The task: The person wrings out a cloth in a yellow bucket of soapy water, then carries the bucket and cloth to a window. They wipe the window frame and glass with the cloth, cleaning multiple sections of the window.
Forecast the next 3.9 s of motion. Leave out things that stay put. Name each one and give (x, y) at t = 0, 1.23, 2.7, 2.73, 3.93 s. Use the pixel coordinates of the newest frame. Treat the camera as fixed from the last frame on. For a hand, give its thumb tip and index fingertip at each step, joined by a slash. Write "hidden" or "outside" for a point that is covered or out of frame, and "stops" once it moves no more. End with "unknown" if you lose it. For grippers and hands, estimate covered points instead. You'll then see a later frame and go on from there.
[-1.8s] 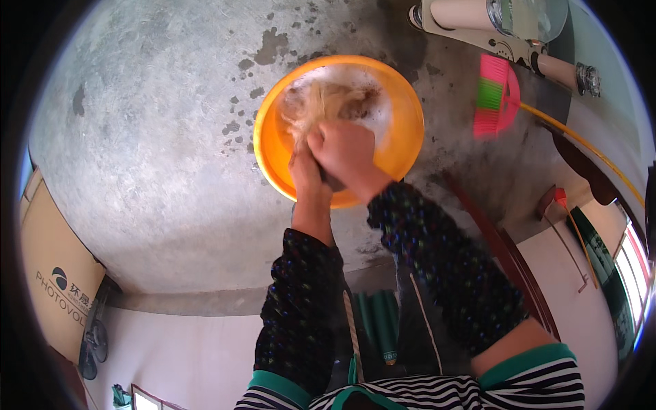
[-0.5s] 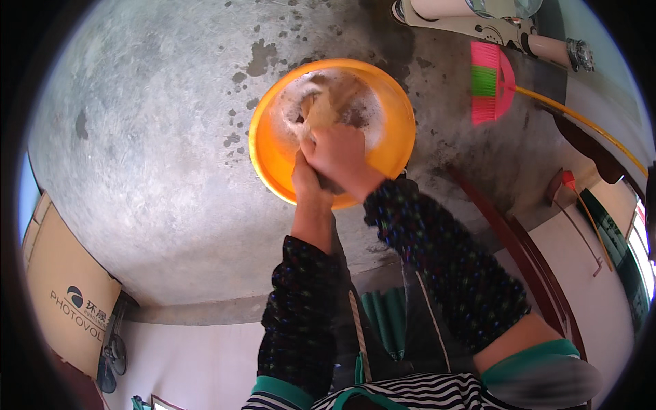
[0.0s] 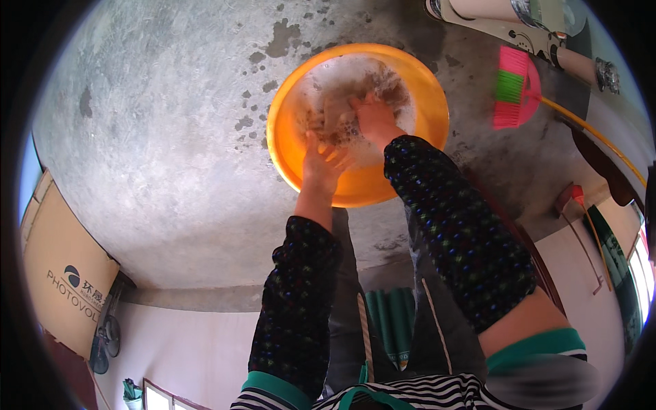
pale pinkish-grey cloth: (344, 111) (366, 118) (321, 119) (314, 128) (340, 122)
left hand: (309, 129)/(322, 133) (306, 154)/(315, 149) (298, 131)/(309, 126) (299, 129)/(313, 122) (321, 143)/(334, 145)
right hand: (360, 117)/(351, 97) (340, 123)/(337, 107) (326, 128)/(329, 118) (327, 137)/(330, 127) (346, 132)/(353, 114)

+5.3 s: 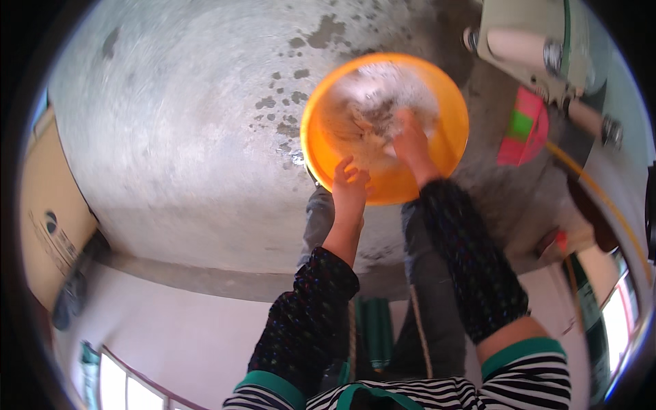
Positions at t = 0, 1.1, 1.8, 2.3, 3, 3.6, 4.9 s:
pale pinkish-grey cloth: (382, 131) (381, 188) (400, 178) (406, 194) (397, 170) (429, 222) (417, 177)
left hand: (364, 170)/(354, 160) (379, 148)/(391, 155) (400, 198)/(413, 176) (374, 213)/(412, 196) (407, 196)/(393, 171) (367, 227)/(438, 193) (419, 201)/(399, 180)
right hand: (393, 139)/(396, 120) (393, 271)/(378, 245) (408, 116)/(400, 120) (429, 137)/(393, 125) (379, 142)/(389, 118) (513, 175)/(478, 140) (418, 146)/(426, 146)

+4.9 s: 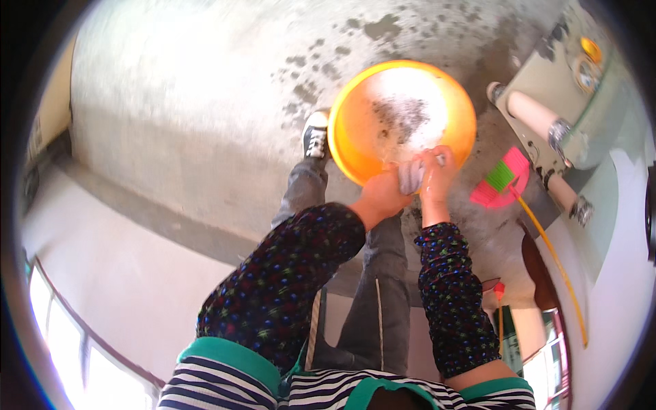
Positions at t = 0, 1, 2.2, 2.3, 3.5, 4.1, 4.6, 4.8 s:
yellow plastic basin: (402, 126) (402, 130) (518, 289) (527, 306) (515, 355) (512, 356) (526, 354) (531, 350)
pale pinkish-grey cloth: (411, 175) (351, 78) (520, 232) (542, 260) (531, 336) (523, 341) (538, 339) (543, 338)
left hand: (405, 197)/(393, 173) (334, 101)/(330, 68) (514, 257)/(522, 212) (530, 288)/(543, 248) (533, 340)/(535, 330) (523, 344)/(526, 336) (535, 344)/(538, 339) (541, 341)/(544, 335)
right hand: (424, 150)/(429, 153) (407, 175)/(418, 177) (489, 287)/(486, 284) (495, 299)/(492, 296) (480, 352)/(480, 351) (480, 358)/(481, 357) (501, 355)/(501, 354) (510, 349)/(511, 348)

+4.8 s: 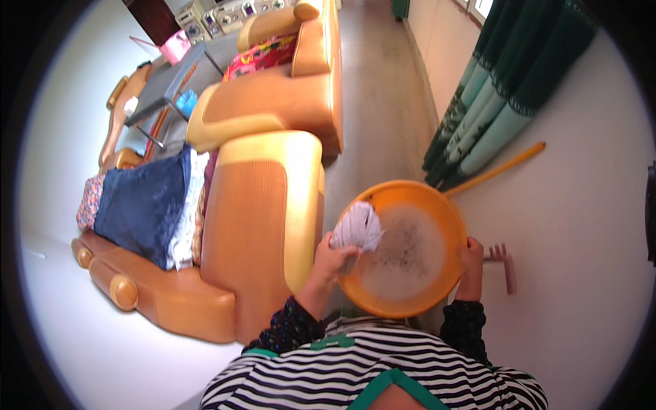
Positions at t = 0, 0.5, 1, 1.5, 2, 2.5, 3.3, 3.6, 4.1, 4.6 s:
yellow plastic basin: (401, 248) (391, 133) (392, 56) (387, 23) (379, 2) outside (349, 19) (346, 20) (346, 1) (346, 1)
pale pinkish-grey cloth: (357, 228) (353, 114) (361, 44) (362, 15) outside outside (334, 16) (332, 18) outside outside
left hand: (359, 247)/(348, 233) (351, 129)/(346, 121) (361, 49)/(358, 48) (364, 16)/(361, 18) outside outside (336, 16)/(333, 19) (335, 16)/(331, 21) outside outside
right hand: (458, 250)/(456, 246) (438, 137)/(436, 136) (426, 61)/(426, 62) (413, 27)/(413, 28) (402, 5)/(401, 6) outside (367, 20)/(368, 21) (361, 20)/(364, 21) outside outside

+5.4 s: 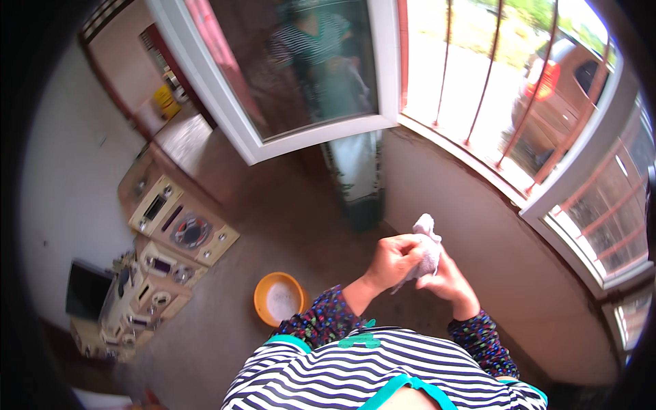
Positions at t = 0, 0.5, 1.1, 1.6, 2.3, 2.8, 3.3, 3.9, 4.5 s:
pale pinkish-grey cloth: (424, 249) (356, 225) (287, 146) (280, 169) (366, 143) (396, 177) (376, 163) (372, 158) (285, 196)
white-framed glass window sash: (292, 67) (292, 67) (307, 69) (295, 82) (283, 84) (283, 83) (283, 81) (276, 79) (277, 92)
left hand: (423, 248)/(426, 247) (310, 178)/(315, 175) (238, 141)/(246, 137) (236, 149)/(244, 145) (233, 167)/(238, 160) (236, 175)/(239, 165) (235, 178)/(237, 168) (235, 182)/(233, 170) (239, 182)/(240, 171)
right hand: (414, 279)/(421, 238) (376, 193)/(368, 197) (273, 167)/(269, 157) (280, 167)/(280, 164) (367, 143)/(370, 138) (408, 150)/(415, 149) (400, 127)/(405, 115) (379, 137)/(377, 123) (287, 185)/(285, 169)

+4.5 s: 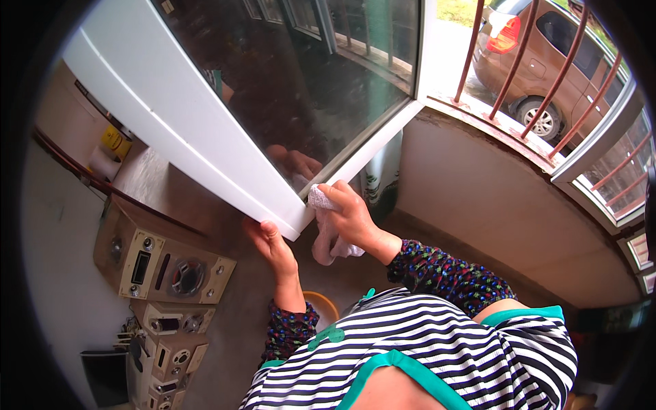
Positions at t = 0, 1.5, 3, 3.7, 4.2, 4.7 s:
pale pinkish-grey cloth: (328, 223) (369, 263) (449, 229) (407, 121) (435, 112) (431, 139)
white-framed glass window sash: (292, 87) (329, 108) (543, 111) (557, 114) (557, 116) (551, 117)
left hand: (263, 224)/(251, 206) (308, 267)/(301, 258) (473, 240)/(477, 226) (422, 104)/(419, 106) (453, 99)/(442, 81) (435, 105)/(426, 99)
right hand: (325, 209)/(319, 189) (340, 273)/(339, 272) (537, 253)/(575, 198) (539, 262)/(572, 210) (540, 271)/(559, 215) (541, 273)/(557, 216)

